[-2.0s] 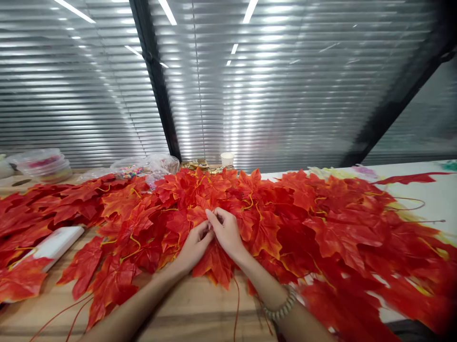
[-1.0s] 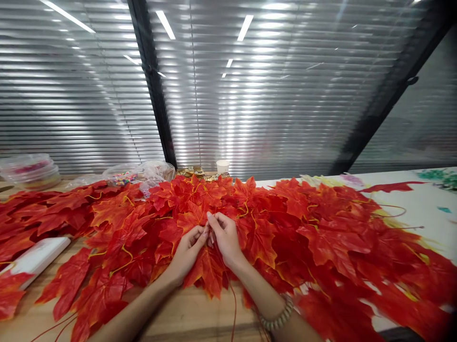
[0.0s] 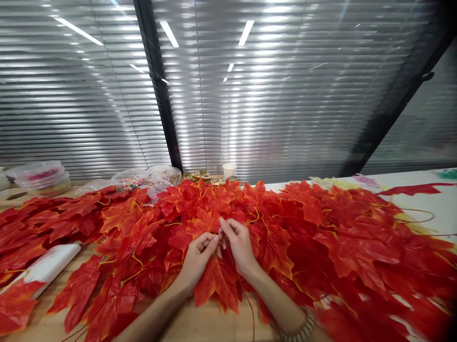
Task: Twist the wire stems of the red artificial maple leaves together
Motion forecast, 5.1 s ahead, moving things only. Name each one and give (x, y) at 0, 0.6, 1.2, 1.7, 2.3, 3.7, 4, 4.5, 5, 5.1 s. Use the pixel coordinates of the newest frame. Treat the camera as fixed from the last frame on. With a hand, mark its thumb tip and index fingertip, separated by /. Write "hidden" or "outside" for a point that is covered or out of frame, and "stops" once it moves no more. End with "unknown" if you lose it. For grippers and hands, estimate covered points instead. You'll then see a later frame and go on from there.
bunch of red artificial maple leaves with wire stems: (216, 256) (217, 258) (218, 259) (217, 269) (219, 259) (216, 259) (217, 260) (213, 256) (213, 252) (214, 252)
left hand: (220, 237)/(220, 250) (223, 242)/(223, 251) (225, 249)/(224, 257) (225, 263)/(222, 270) (226, 252)/(225, 256) (224, 257)/(221, 264) (220, 259)/(214, 269) (215, 259)/(210, 268) (217, 248)/(213, 264) (217, 248)/(213, 264)
right hand: (222, 219)/(223, 236) (221, 221)/(224, 237) (219, 224)/(224, 240) (216, 227)/(221, 243) (219, 222)/(222, 239) (218, 224)/(220, 242) (212, 229)/(221, 247) (213, 229)/(219, 247) (218, 225)/(220, 242) (218, 224)/(220, 242)

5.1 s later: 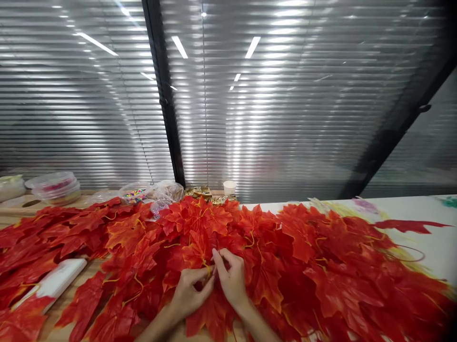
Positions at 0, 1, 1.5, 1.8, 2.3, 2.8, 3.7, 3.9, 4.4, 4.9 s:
bunch of red artificial maple leaves with wire stems: (210, 279) (210, 277) (210, 278) (209, 275) (209, 279) (207, 269) (206, 268) (209, 270) (211, 273) (213, 275)
left hand: (213, 275)/(209, 291) (214, 274)/(217, 277) (214, 275)/(209, 291) (214, 275)/(213, 286) (214, 275)/(211, 290) (212, 269)/(216, 270) (211, 267)/(214, 269) (213, 271)/(216, 277) (217, 275)/(213, 289) (217, 278)/(218, 286)

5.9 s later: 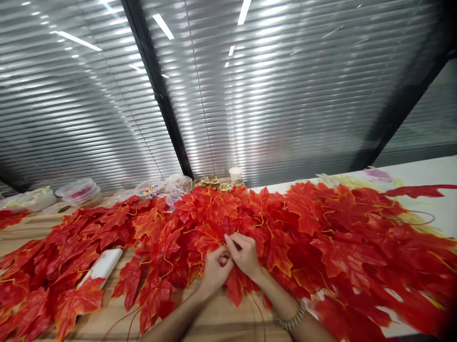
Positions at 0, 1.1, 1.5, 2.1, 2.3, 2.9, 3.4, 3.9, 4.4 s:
bunch of red artificial maple leaves with wire stems: (224, 254) (224, 240) (220, 240) (218, 238) (218, 236) (221, 234) (220, 239) stops
left hand: (236, 254)/(236, 258) (223, 238)/(226, 234) (220, 236)/(225, 233) (221, 238)/(218, 226) (221, 238)/(219, 228) (225, 241)/(218, 226) (222, 239)/(219, 230) (224, 241)/(220, 226) (229, 245)/(228, 231)
right hand: (227, 237)/(231, 251) (238, 231)/(235, 242) (232, 239)/(231, 251) (239, 229)/(233, 228) (240, 227)/(234, 226) (238, 228)/(232, 227) (238, 229)/(232, 226) (230, 231)/(224, 225) (229, 233)/(224, 224)

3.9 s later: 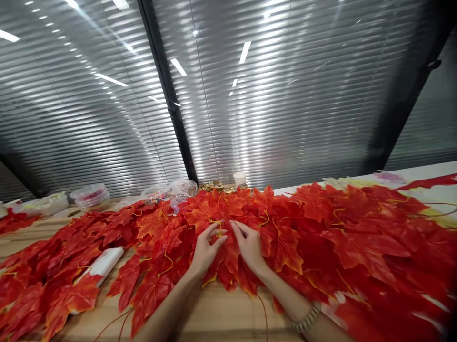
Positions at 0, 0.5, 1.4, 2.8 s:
left hand: (228, 236)/(223, 222) (233, 241)/(232, 227) (229, 240)/(225, 223) (221, 229)/(221, 228)

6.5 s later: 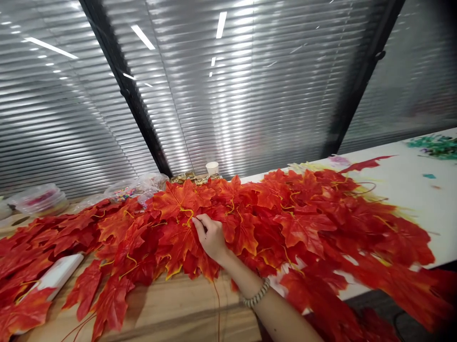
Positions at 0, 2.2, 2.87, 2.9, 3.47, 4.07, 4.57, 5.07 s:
bunch of red artificial maple leaves with wire stems: (184, 221) (197, 221) (198, 212) (199, 212) (195, 215) (196, 217) (196, 216) (189, 218)
right hand: (195, 221)/(192, 224) (204, 216)/(203, 219) (206, 212)/(205, 219) (207, 212)/(205, 218) (202, 214)/(201, 222) (204, 214)/(202, 220) (206, 208)/(201, 213) (205, 209)/(203, 208)

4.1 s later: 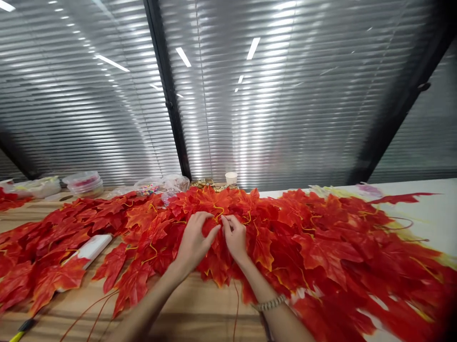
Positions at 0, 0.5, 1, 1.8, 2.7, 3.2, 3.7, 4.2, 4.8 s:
bunch of red artificial maple leaves with wire stems: (216, 219) (216, 219) (210, 219) (207, 220) (210, 220) (213, 220) (213, 220) (208, 222) (210, 227)
left hand: (216, 227)/(216, 220) (216, 226)/(213, 220) (210, 222)/(208, 216) (208, 220)/(207, 216) (213, 224)/(213, 219) (215, 226)/(216, 220) (215, 226)/(216, 219) (212, 224)/(212, 220) (212, 222)/(213, 222)
right hand: (224, 218)/(221, 224) (226, 213)/(221, 216) (225, 214)/(222, 212) (224, 219)/(224, 205) (222, 219)/(225, 206) (226, 216)/(230, 207) (223, 218)/(226, 212) (213, 226)/(214, 222) (219, 221)/(222, 217)

